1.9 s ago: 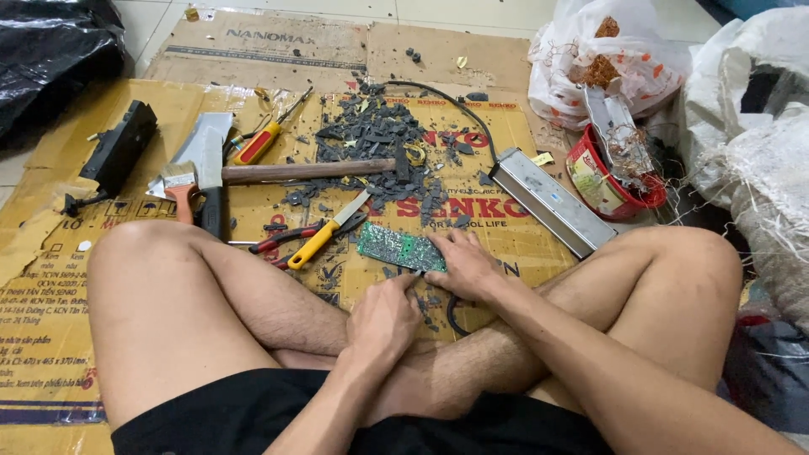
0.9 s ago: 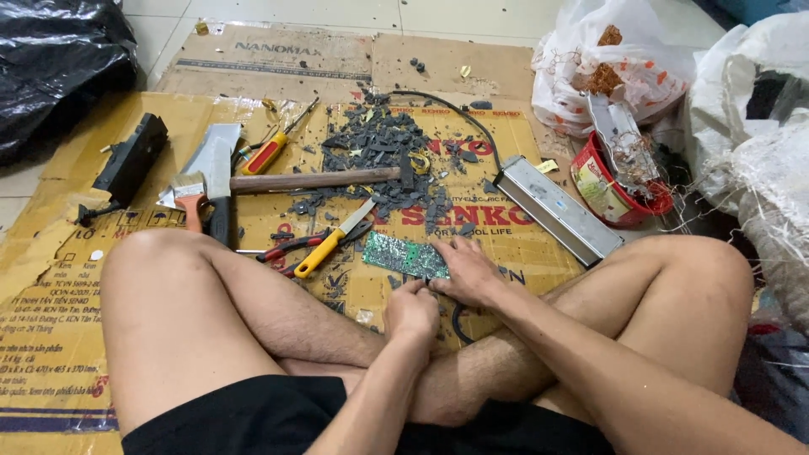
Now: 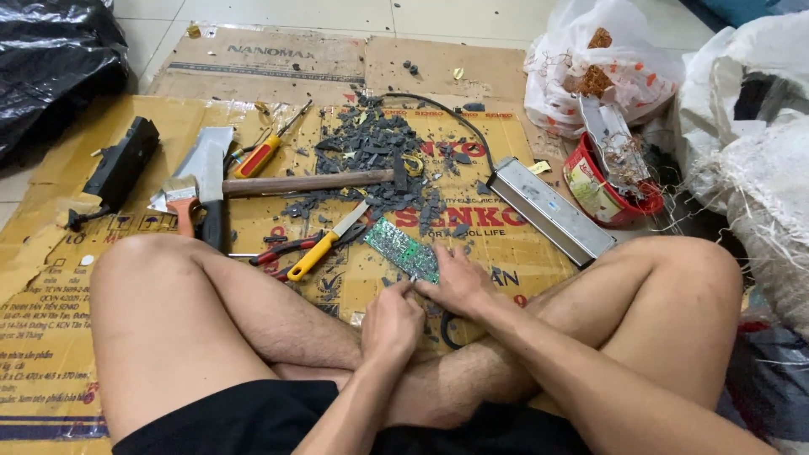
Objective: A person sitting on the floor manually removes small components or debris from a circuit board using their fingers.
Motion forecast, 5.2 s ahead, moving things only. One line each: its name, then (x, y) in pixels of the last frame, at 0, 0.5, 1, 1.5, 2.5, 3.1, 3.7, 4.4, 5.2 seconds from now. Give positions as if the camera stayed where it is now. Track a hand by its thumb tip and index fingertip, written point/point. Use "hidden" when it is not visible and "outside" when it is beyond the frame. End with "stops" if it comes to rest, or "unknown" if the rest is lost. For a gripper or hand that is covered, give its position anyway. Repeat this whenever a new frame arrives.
small metal scraping tool: (411, 282) (411, 278) (414, 278) (414, 281) (415, 274) hidden hidden hidden (396, 274)
left hand: (409, 299)/(418, 291) (419, 297)/(422, 288) (404, 285)/(403, 277) (425, 293)/(426, 285) (412, 291)/(419, 283) (425, 290)/(432, 277) (407, 299)/(421, 275) (381, 278)/(385, 266) (373, 293)/(394, 279)
right hand: (415, 283)/(432, 250) (417, 282)/(438, 249) (417, 280)/(440, 250) (417, 278)/(441, 249) (421, 284)/(442, 251) (415, 283)/(437, 250) (422, 292)/(431, 249) (421, 278)/(427, 237) (411, 279)/(415, 253)

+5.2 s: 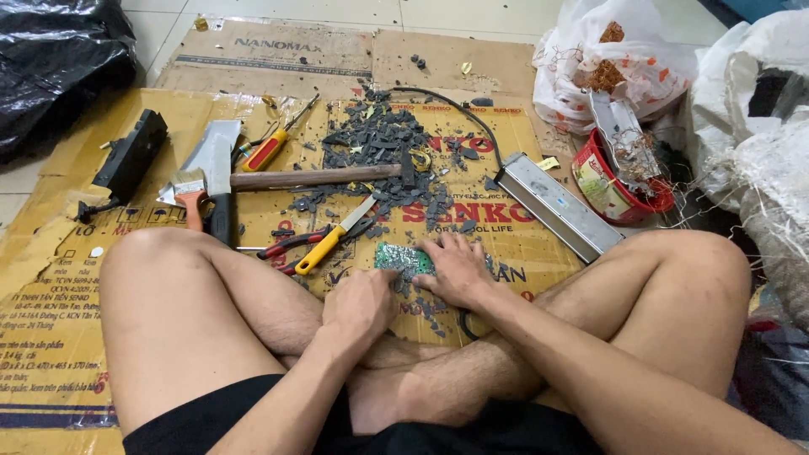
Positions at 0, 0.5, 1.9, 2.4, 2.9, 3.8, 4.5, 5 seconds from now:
green circuit board: (415, 263) (416, 262) (418, 257) (415, 252) (417, 253) (415, 255) (416, 262) (427, 274)
left hand: (377, 292)/(397, 278) (388, 288)/(396, 286) (394, 283)/(404, 275) (395, 275)/(400, 269) (408, 277)/(408, 286) (404, 284)/(407, 273) (404, 290)/(414, 285) (399, 297)/(404, 285)
right hand: (414, 278)/(419, 252) (414, 277)/(420, 253) (417, 273)/(424, 250) (416, 270)/(428, 248) (420, 270)/(430, 249) (418, 276)/(426, 244) (420, 282)/(427, 256) (421, 275)/(431, 264)

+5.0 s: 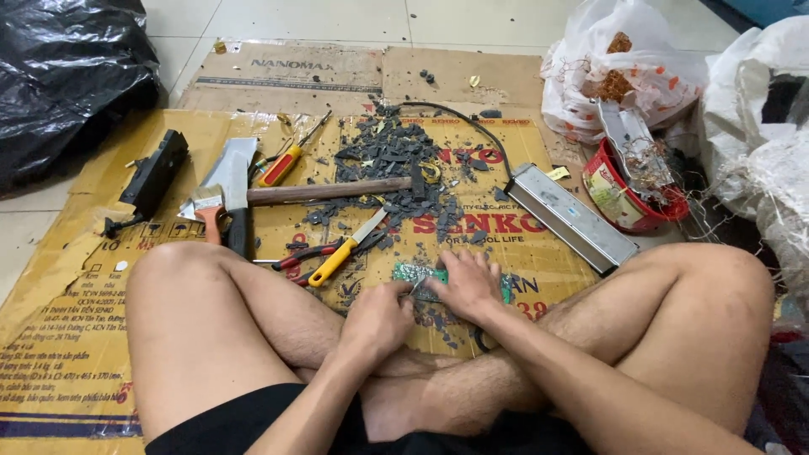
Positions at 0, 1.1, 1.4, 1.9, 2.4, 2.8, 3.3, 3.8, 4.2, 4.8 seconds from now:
left hand: (408, 303)/(413, 291) (407, 310)/(415, 297) (413, 313)/(422, 303) (416, 312)/(416, 298) (425, 300)/(425, 295) (412, 287)/(414, 278) (412, 303)/(420, 298) (415, 303)/(421, 298) (425, 295)/(427, 297) (428, 288)/(426, 283)
right hand: (430, 280)/(440, 270) (426, 297)/(431, 262) (426, 296)/(432, 263) (425, 294)/(432, 261) (432, 293)/(442, 266) stops

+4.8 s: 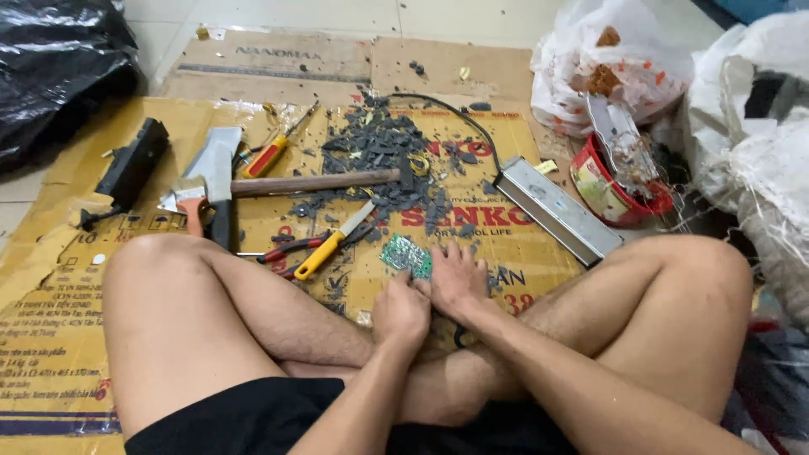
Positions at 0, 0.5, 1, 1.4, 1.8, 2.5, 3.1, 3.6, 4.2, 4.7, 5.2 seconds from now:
left hand: (416, 281)/(415, 277) (413, 284)/(412, 280) (412, 286)/(414, 282) (410, 286)/(415, 284) (382, 280)/(384, 286) (427, 302)/(446, 294) (423, 302)/(435, 293) (425, 301)/(439, 299) (433, 303)/(437, 280) (446, 294)/(444, 283) (434, 297)/(436, 279)
right hand: (419, 284)/(434, 255) (417, 284)/(432, 256) (417, 283)/(431, 257) (423, 281)/(434, 258) (422, 293)/(433, 261) (439, 309)/(457, 265) (451, 308)/(467, 273) (442, 312)/(457, 277) (445, 307)/(457, 275) (441, 299)/(456, 273) (447, 303)/(452, 276)

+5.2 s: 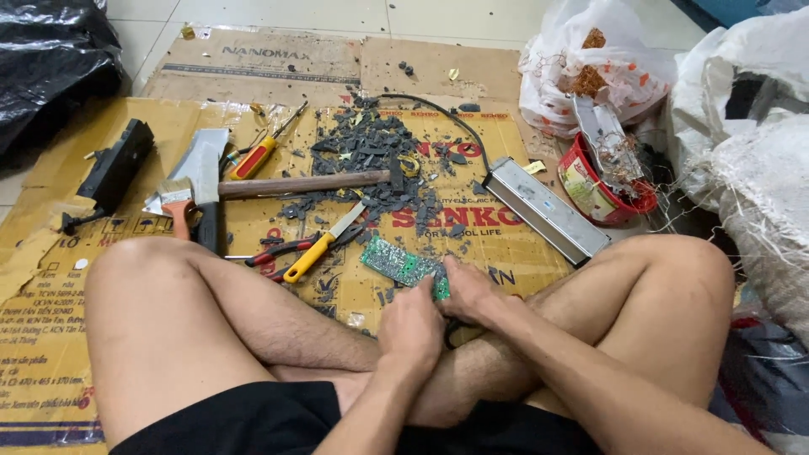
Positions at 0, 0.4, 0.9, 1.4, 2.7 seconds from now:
left hand: (431, 300)/(434, 282) (411, 299)/(417, 286) (399, 291)/(413, 288) (400, 288)/(414, 286) (412, 301)/(413, 287)
right hand: (444, 306)/(449, 279) (427, 296)/(440, 256) (434, 292)/(424, 255) (436, 293)/(424, 252) (428, 264)/(442, 267)

